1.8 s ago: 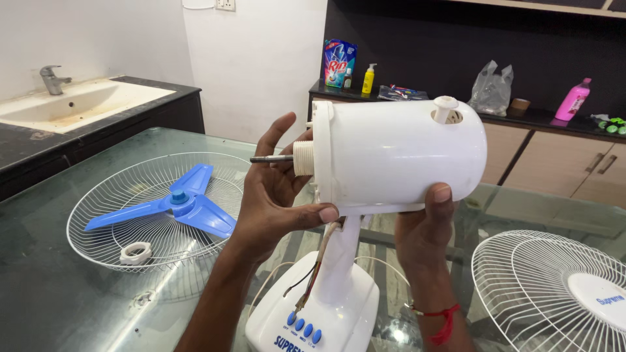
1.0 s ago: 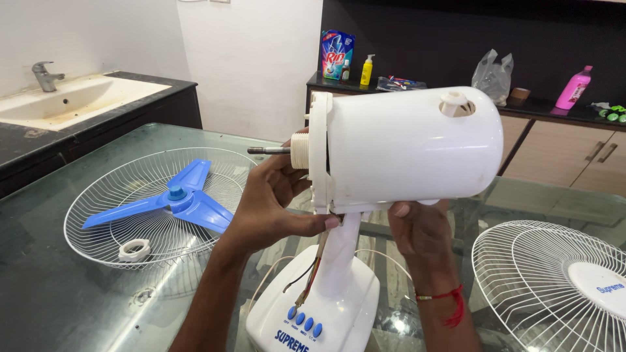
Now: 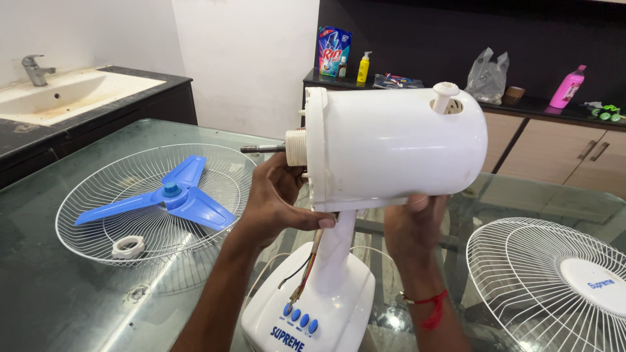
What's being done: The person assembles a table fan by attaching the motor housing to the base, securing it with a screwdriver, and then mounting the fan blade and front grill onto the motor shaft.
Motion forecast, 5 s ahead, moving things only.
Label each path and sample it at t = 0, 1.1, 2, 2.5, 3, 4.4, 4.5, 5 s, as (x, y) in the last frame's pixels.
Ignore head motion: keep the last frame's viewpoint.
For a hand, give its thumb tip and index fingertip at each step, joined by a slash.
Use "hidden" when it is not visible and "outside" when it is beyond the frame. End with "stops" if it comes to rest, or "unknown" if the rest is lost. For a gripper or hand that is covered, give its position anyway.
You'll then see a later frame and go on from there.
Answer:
white fan motor housing: (391, 147) (381, 142) (408, 141) (404, 139) (407, 140) (398, 145) stops
left hand: (329, 225)/(322, 152) (324, 223)/(309, 130) (323, 221)/(318, 154) (325, 218)/(314, 142) (342, 209)/(312, 116) (338, 225)/(307, 116) (339, 223)/(306, 115) (340, 224)/(301, 113)
right hand: (422, 196)/(412, 154) (405, 184)/(475, 140) (412, 192)/(454, 134) (421, 192)/(428, 149) (451, 178)/(465, 125) (442, 185)/(435, 141) (440, 185)/(431, 140) (441, 196)/(429, 153)

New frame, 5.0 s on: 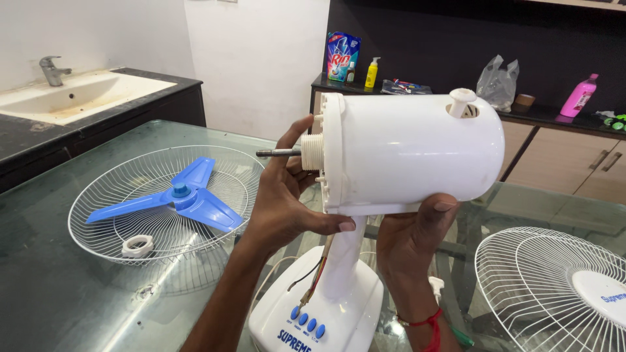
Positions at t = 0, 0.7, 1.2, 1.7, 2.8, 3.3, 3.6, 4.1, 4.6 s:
white fan motor housing: (406, 153) (405, 151) (402, 146) (378, 138) (356, 133) (353, 135) stops
left hand: (350, 229)/(313, 119) (335, 229)/(331, 159) (346, 231)/(328, 147) (351, 222)/(310, 146) (327, 201)/(292, 126) (329, 209)/(301, 127) (320, 209)/(310, 142) (344, 215)/(344, 177) (355, 215)/(353, 179)
right hand: (453, 204)/(439, 161) (452, 195)/(463, 155) (447, 183)/(444, 151) (354, 224)/(462, 144) (359, 214)/(420, 126) (362, 212)/(409, 136) (363, 213)/(403, 148) (368, 213)/(408, 143) (369, 213)/(410, 156)

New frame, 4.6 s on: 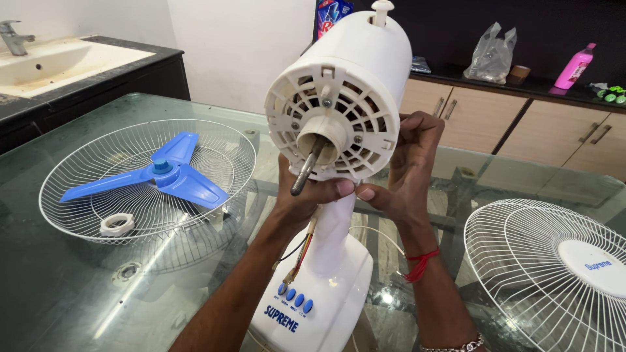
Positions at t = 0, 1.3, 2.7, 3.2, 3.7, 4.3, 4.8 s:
right hand: (361, 185)/(406, 124) (352, 183)/(411, 117) (357, 179)/(429, 79) (360, 170)/(425, 79) (361, 173)/(424, 84) (364, 170)/(422, 93) (365, 184)/(415, 120)

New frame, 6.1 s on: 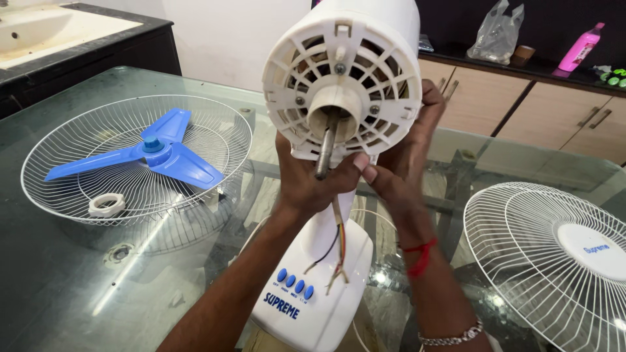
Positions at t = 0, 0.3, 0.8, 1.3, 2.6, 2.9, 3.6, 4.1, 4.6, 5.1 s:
left hand: (360, 158)/(351, 123) (358, 175)/(350, 120) (351, 171)/(344, 122) (342, 166)/(343, 125) (353, 163)/(343, 133) (356, 161)/(345, 127) (359, 165)/(353, 132) (343, 172)/(343, 121) (320, 158)/(242, 37) (329, 197)/(288, 35)
right hand: (362, 163)/(412, 88) (366, 165)/(419, 81) (359, 172)/(409, 101) (354, 163)/(403, 109) (379, 155)/(405, 97) (384, 155)/(411, 65) (360, 125)/(388, 69) (427, 140)/(411, 55) (401, 129)/(439, 47) (388, 142)/(436, 49)

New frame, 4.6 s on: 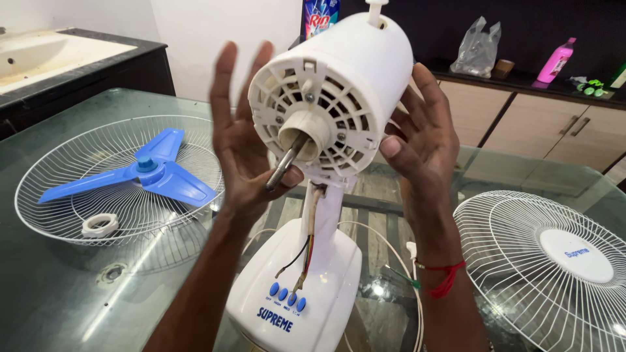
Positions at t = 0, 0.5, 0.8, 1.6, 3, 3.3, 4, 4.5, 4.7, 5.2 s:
white fan motor housing: (331, 96) (333, 93) (338, 91) (341, 92) (347, 96) stops
left hand: (306, 175)/(232, 63) (311, 215)/(270, 70) (341, 162)/(325, 54) (350, 139)/(374, 79) (336, 132)/(353, 46) (346, 147)/(353, 53) (345, 147)/(356, 59) (347, 150)/(352, 58) (347, 150)/(354, 59) (345, 146)/(348, 66)
right hand: (382, 147)/(418, 68) (370, 160)/(414, 71) (360, 158)/(407, 72) (358, 147)/(386, 89) (358, 143)/(407, 70) (360, 140)/(388, 124) (357, 151)/(398, 75) (356, 154)/(399, 71) (356, 148)/(402, 74) (362, 143)/(397, 89)

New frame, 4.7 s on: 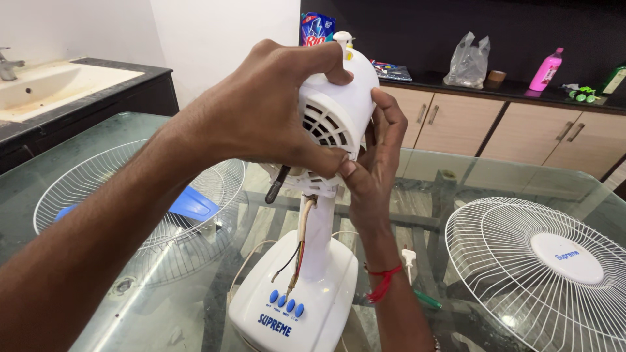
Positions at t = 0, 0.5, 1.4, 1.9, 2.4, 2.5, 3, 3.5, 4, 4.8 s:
white fan motor housing: (333, 115) (333, 114) (331, 115) (327, 115) (321, 111) (319, 111) (318, 111) (319, 104) (328, 111) (326, 110)
green screwdriver: (424, 296) (424, 296) (424, 296) (424, 296) (422, 302) (417, 299) (421, 273) (461, 170) (457, 178) (357, 56)
left hand: (333, 162)/(336, 84) (332, 158)/(331, 89) (343, 158)/(333, 88) (344, 149)/(315, 76) (303, 135)/(277, 82) (292, 128)/(271, 87) (277, 126)/(260, 98) (273, 120)/(259, 100) (280, 124)/(267, 107) (291, 127)/(273, 108)
right hand: (341, 160)/(382, 93) (346, 155)/(378, 106) (365, 148)/(382, 101) (406, 276)/(406, 265) (412, 293)/(411, 281) (410, 292)/(409, 280) (413, 264)/(404, 258) (459, 179)/(466, 147) (436, 148)/(454, 135) (347, 153)/(368, 56)

